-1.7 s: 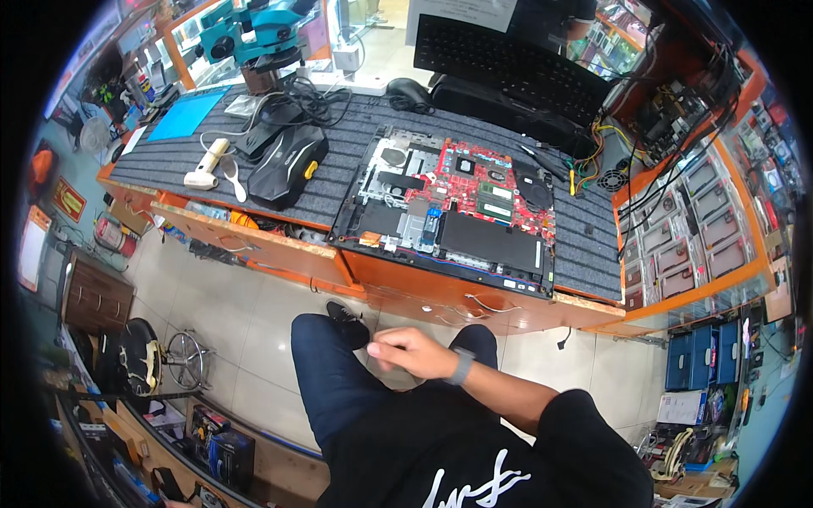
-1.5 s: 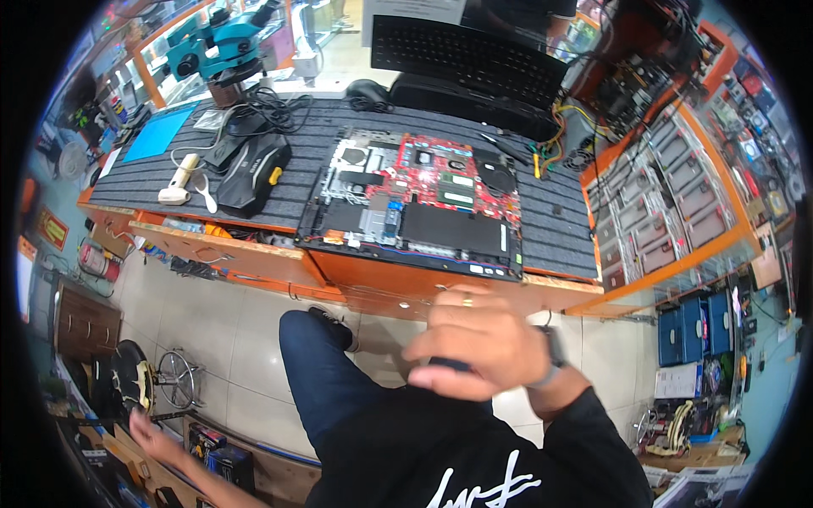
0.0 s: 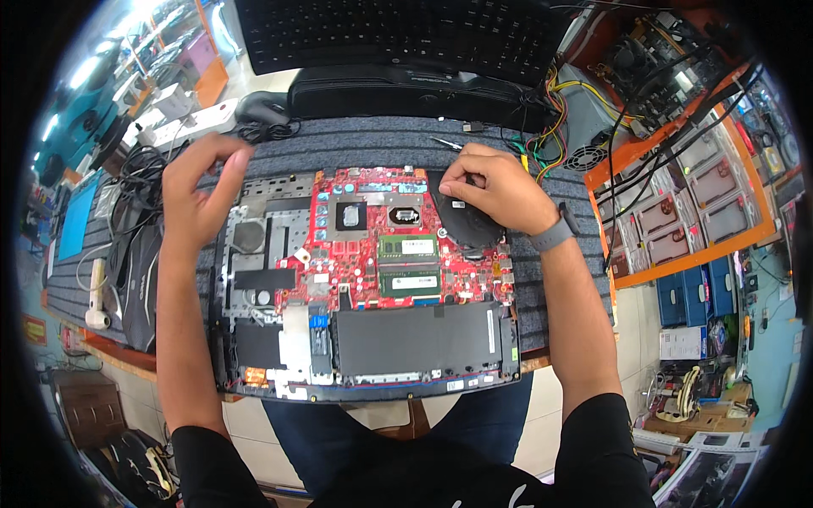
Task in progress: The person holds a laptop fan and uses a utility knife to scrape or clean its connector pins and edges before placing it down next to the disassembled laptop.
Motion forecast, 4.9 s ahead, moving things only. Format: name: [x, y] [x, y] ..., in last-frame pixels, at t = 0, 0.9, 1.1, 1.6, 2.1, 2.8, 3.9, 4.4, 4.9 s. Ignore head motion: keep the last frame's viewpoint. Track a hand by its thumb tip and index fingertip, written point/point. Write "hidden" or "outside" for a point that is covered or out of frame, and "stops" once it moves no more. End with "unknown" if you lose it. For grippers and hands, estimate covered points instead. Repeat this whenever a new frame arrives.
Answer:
left hand: [238, 155]/[240, 154] [255, 204]/[252, 196] [257, 208]/[255, 200] stops
right hand: [444, 190]/[448, 181] [442, 197]/[446, 191] [448, 189]/[451, 185] [448, 188]/[457, 184] [474, 237]/[473, 183] [484, 260]/[475, 188] [460, 238]/[473, 193] [465, 236]/[476, 191] [458, 228]/[470, 189]

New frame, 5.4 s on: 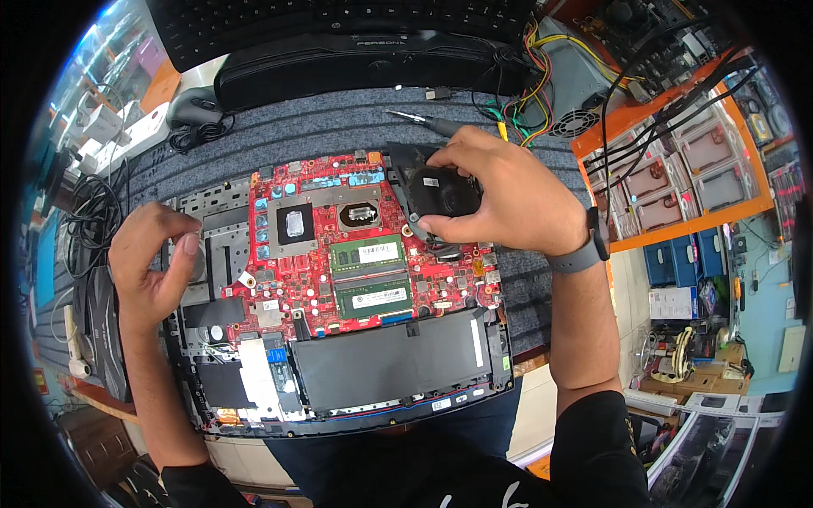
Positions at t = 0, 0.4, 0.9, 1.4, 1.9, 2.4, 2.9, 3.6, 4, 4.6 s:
black laptop cooling fan: [440, 190] [439, 186] [438, 193] [423, 187] [423, 187] [423, 187] [423, 187] [423, 187] [436, 193] [442, 184]
right hand: [436, 221]/[443, 166] [433, 218]/[443, 162] [431, 214]/[442, 169] [435, 260]/[435, 244] [435, 258]/[431, 242] [436, 260]/[434, 244] [436, 258]/[432, 242] [439, 253]/[436, 235] [434, 219]/[443, 163] [438, 215]/[450, 154]

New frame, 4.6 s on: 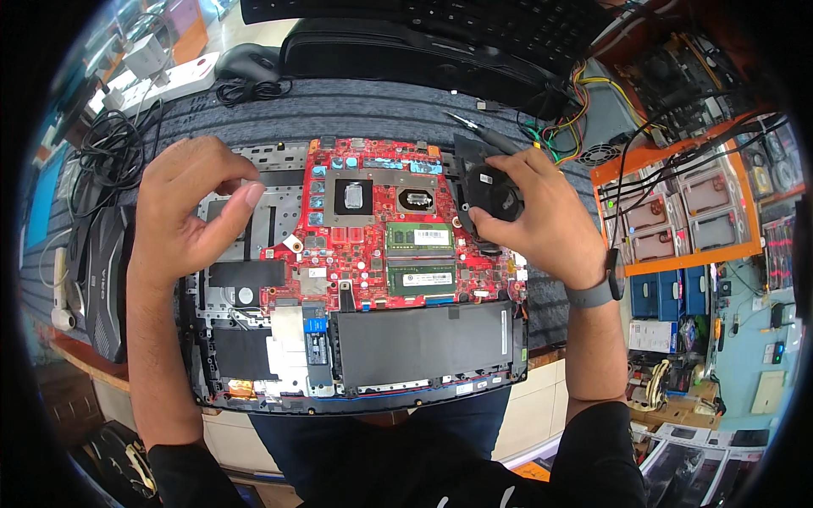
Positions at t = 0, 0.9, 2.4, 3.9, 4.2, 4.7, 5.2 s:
black laptop cooling fan: [492, 187] [498, 184] [495, 191] [479, 189] [485, 189] [477, 184] [473, 184]
left hand: [250, 190]/[241, 182] [243, 189]/[238, 178] [472, 183]/[446, 203] [464, 174]/[444, 189] [467, 172]/[447, 188] [459, 167]/[442, 184] [454, 167]/[439, 182]
right hand: [481, 214]/[498, 162] [485, 208]/[502, 165] [493, 195]/[510, 154] [514, 216]/[500, 214] [502, 229]/[508, 212] [511, 213]/[511, 201] [515, 210]/[505, 204]

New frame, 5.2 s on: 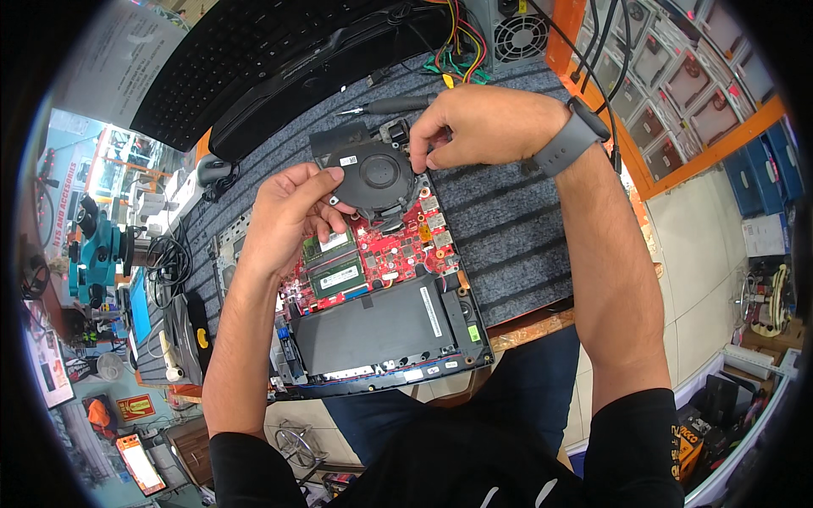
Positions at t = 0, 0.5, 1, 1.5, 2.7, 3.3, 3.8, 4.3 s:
right hand: [431, 166]/[424, 164] [410, 190]/[437, 177] [419, 184]/[430, 194] [420, 186]/[429, 193] [438, 173]/[431, 162] [434, 179]/[425, 169] [434, 179]/[429, 167] [441, 178]/[437, 172]

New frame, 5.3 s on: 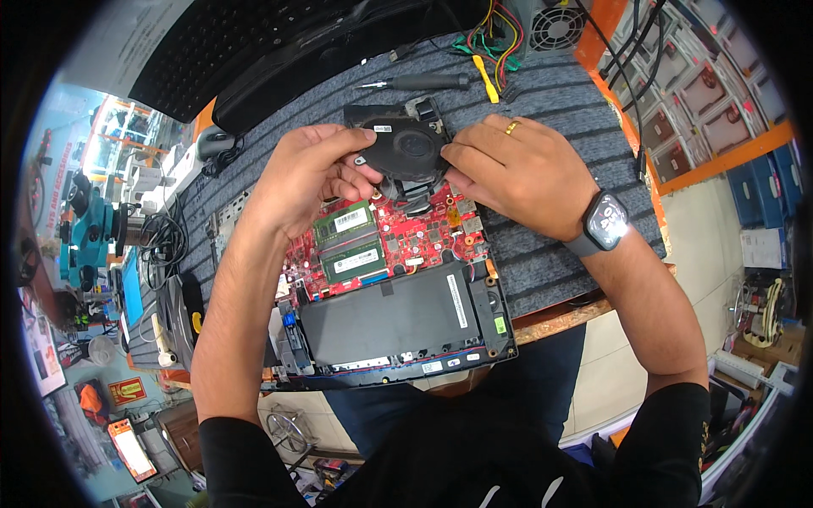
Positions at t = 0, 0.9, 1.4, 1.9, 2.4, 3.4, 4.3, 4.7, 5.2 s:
right hand: [465, 178]/[459, 157] [466, 149]/[456, 140] [455, 156]/[447, 150] [460, 154]/[453, 149] [460, 158]/[452, 153] [463, 156]/[456, 149] [458, 162]/[461, 147] stops

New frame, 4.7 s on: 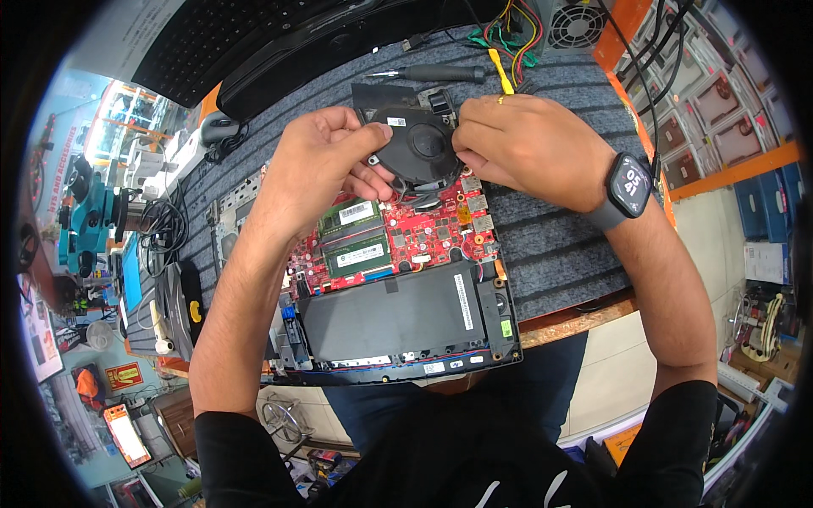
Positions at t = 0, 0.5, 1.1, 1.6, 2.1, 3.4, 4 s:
black laptop cooling fan: [414, 137] [412, 139] [412, 139] [415, 140] [412, 139] [398, 143] [358, 134]
left hand: [386, 127]/[376, 146] [386, 128]/[376, 146] [387, 128]/[376, 146] [389, 129]/[378, 149] [387, 127]/[376, 148] [363, 137]/[359, 156] [311, 143]/[307, 165]
right hand: [469, 158]/[472, 144] [472, 158]/[478, 143] [468, 165]/[472, 143] [479, 162]/[477, 145] [473, 165]/[480, 149] [479, 158]/[476, 147] [490, 123]/[478, 112]

